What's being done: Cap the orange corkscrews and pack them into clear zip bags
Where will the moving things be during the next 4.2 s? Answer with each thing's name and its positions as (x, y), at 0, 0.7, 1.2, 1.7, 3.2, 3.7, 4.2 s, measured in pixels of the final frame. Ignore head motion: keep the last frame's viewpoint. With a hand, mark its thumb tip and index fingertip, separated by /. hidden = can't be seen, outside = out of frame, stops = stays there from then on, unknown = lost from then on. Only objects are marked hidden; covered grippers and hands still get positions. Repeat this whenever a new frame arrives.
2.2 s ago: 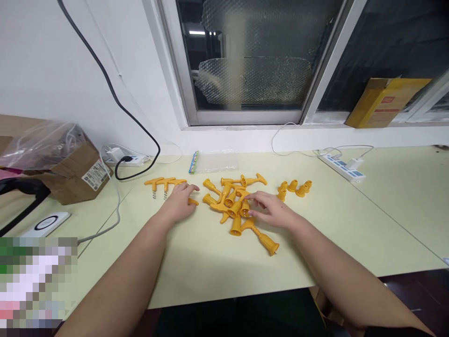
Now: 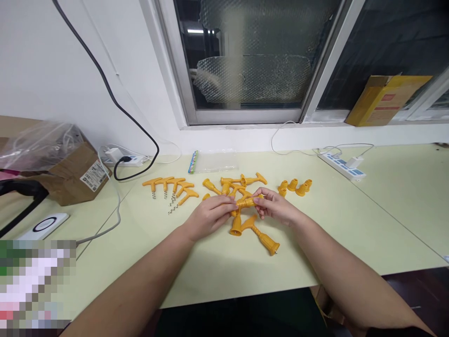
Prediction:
orange T-handle corkscrew: (234, 206) (227, 199) (226, 197) (225, 202) (141, 190) (143, 189) hidden
orange corkscrew cap: (254, 200) (253, 199) (252, 199) (251, 202) (273, 193) stops
left hand: (229, 214)/(238, 210) (228, 204)/(229, 193) (227, 199)/(225, 188) (230, 205)/(226, 206) (153, 189)/(136, 186) (149, 189)/(133, 189) unknown
right hand: (252, 201)/(254, 200) (253, 203)/(252, 197) (253, 204)/(252, 197) (252, 206)/(250, 200) (272, 196)/(271, 190) (256, 203)/(248, 197) (240, 215)/(232, 204)

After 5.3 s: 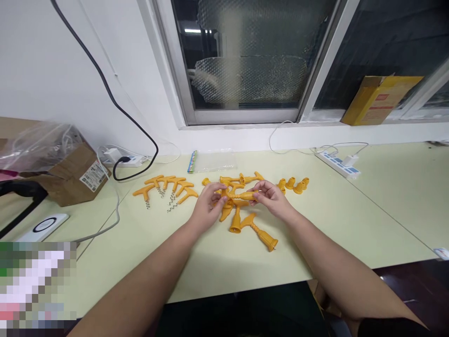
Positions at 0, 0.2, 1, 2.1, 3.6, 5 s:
orange T-handle corkscrew: (227, 195) (224, 197) (223, 196) (152, 194) (157, 199) (157, 199)
orange corkscrew cap: (249, 196) (248, 196) (249, 198) (294, 184) (291, 193) (291, 193)
orange T-handle corkscrew: (249, 221) (249, 221) (249, 221) (249, 221) (249, 222) (233, 206)
orange corkscrew cap: (267, 240) (267, 240) (267, 240) (267, 240) (268, 240) (251, 208)
left hand: (224, 198)/(227, 190) (223, 197)/(227, 191) (224, 196)/(226, 190) (154, 195)/(150, 192) (218, 202)/(222, 200) (227, 206)/(239, 200)
right hand: (253, 194)/(254, 192) (250, 201)/(250, 197) (249, 204)/(253, 200) (292, 179)/(297, 179) (251, 235)/(254, 224) (244, 211)/(247, 211)

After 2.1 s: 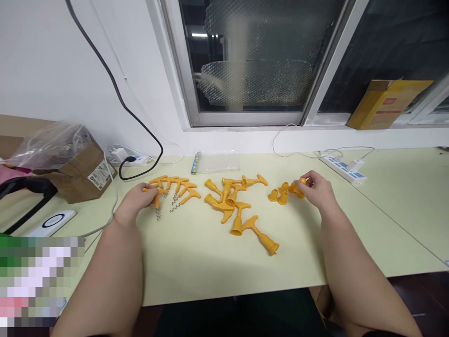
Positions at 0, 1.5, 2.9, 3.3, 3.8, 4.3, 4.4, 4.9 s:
orange T-handle corkscrew: (251, 224) (251, 225) (236, 208) (229, 207) (210, 193) (192, 190) (192, 193) (189, 205)
orange corkscrew cap: (269, 243) (270, 244) (253, 211) (249, 210) (263, 200) (264, 200) (264, 200) (270, 197)
left hand: (158, 195)/(155, 191) (221, 204)/(225, 202) (230, 208)/(241, 202) (233, 211)/(235, 205) (214, 190)/(205, 193) (200, 190)/(196, 185) (199, 193)/(195, 190) (193, 208)/(190, 202)
right hand: (295, 182)/(301, 183) (252, 238)/(256, 227) (246, 214)/(249, 214) (246, 214)/(244, 214) (255, 202)/(257, 199) (259, 205)/(261, 201) (261, 204)/(261, 200) (268, 198)/(262, 192)

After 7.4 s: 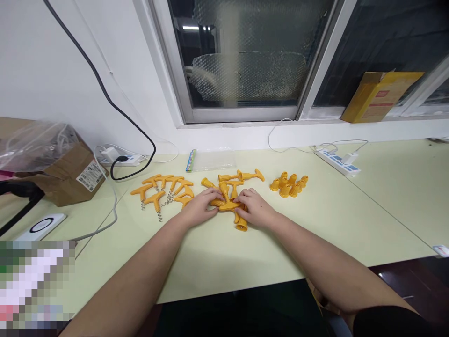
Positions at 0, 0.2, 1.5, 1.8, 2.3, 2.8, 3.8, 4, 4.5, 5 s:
orange T-handle corkscrew: (217, 201) (217, 201) (214, 194) (220, 195) (221, 200) (220, 200) (217, 198) (220, 193) (199, 184) (187, 180)
orange corkscrew cap: (224, 190) (224, 190) (240, 198) (243, 196) (244, 196) (247, 196) (247, 199) (248, 196) (264, 184) (268, 190)
left hand: (217, 208)/(224, 203) (218, 209)/(225, 198) (223, 194)/(221, 183) (228, 200)/(224, 182) (222, 203)/(226, 191) (223, 204)/(225, 195) (217, 191)/(227, 192) (218, 198)/(224, 192) (202, 181)/(201, 175) (197, 183)/(194, 170)
right hand: (236, 210)/(233, 204) (235, 207)/(233, 204) (248, 196)/(241, 193) (250, 192)/(245, 194) (251, 193)/(247, 194) (252, 194)/(248, 196) (248, 204)/(245, 198) (248, 202)/(248, 195) (260, 191)/(260, 179) (266, 192)/(266, 184)

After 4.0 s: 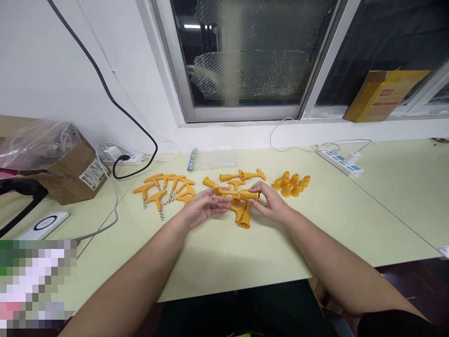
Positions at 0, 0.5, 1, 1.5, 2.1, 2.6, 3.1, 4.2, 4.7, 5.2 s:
orange T-handle corkscrew: (222, 192) (201, 182) (189, 179) (143, 213) (141, 214) stops
orange corkscrew cap: (250, 195) (266, 183) (270, 190) stops
orange T-handle corkscrew: (249, 202) (249, 202) (249, 202) (249, 203) (246, 192) (241, 184) (239, 207) (210, 185) (171, 184) (167, 197)
orange corkscrew cap: (244, 218) (244, 218) (244, 218) (245, 220) (255, 201) (259, 187) (259, 200) stops
left hand: (220, 197)/(226, 191) (204, 180)/(203, 174) (198, 182)/(196, 169) (152, 216)/(145, 207) (151, 212)/(136, 211) (211, 204)/(219, 191) (231, 208)/(240, 205) (214, 187)/(210, 189) (180, 187)/(174, 182) (168, 200)/(168, 194)
right hand: (250, 201)/(250, 194) (262, 190)/(262, 178) (268, 191)/(268, 183) (241, 224)/(243, 223) (246, 204)/(247, 202) (256, 190)/(252, 186) (259, 193)/(254, 197) (254, 200)/(263, 198) (255, 202)/(256, 198) (244, 217)/(239, 211)

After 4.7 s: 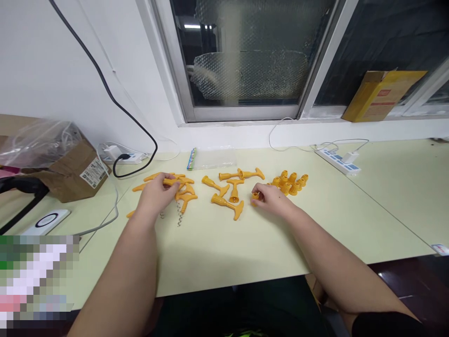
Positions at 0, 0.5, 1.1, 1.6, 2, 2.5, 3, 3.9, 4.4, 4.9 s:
orange T-handle corkscrew: (170, 183) (166, 195) (166, 198) (166, 198) (166, 197) (166, 197) (166, 197) (166, 197) (166, 197) hidden
orange T-handle corkscrew: (238, 209) (238, 209) (245, 214) (247, 219) (241, 205) (232, 201) (224, 203) (219, 199) (216, 190) (184, 180)
orange corkscrew cap: (219, 200) (220, 200) (227, 210) (229, 213) (256, 187) (251, 190) (248, 199) (249, 199) (248, 211) (268, 191)
left hand: (180, 185)/(174, 181) (168, 199)/(167, 192) (169, 197)/(164, 188) (194, 189)/(196, 184) (227, 211)/(230, 189) (229, 208)/(237, 194) (228, 207)/(232, 194) (223, 197)/(217, 186) (217, 191)/(213, 187) (191, 176)/(181, 172)
right hand: (254, 200)/(255, 197) (242, 215)/(237, 209) (237, 217)/(240, 215) (237, 219)/(234, 212) (247, 193)/(255, 179) (249, 183)/(251, 190) (245, 191)/(250, 196) (248, 204)/(246, 199) (248, 216)/(242, 211) (264, 195)/(267, 190)

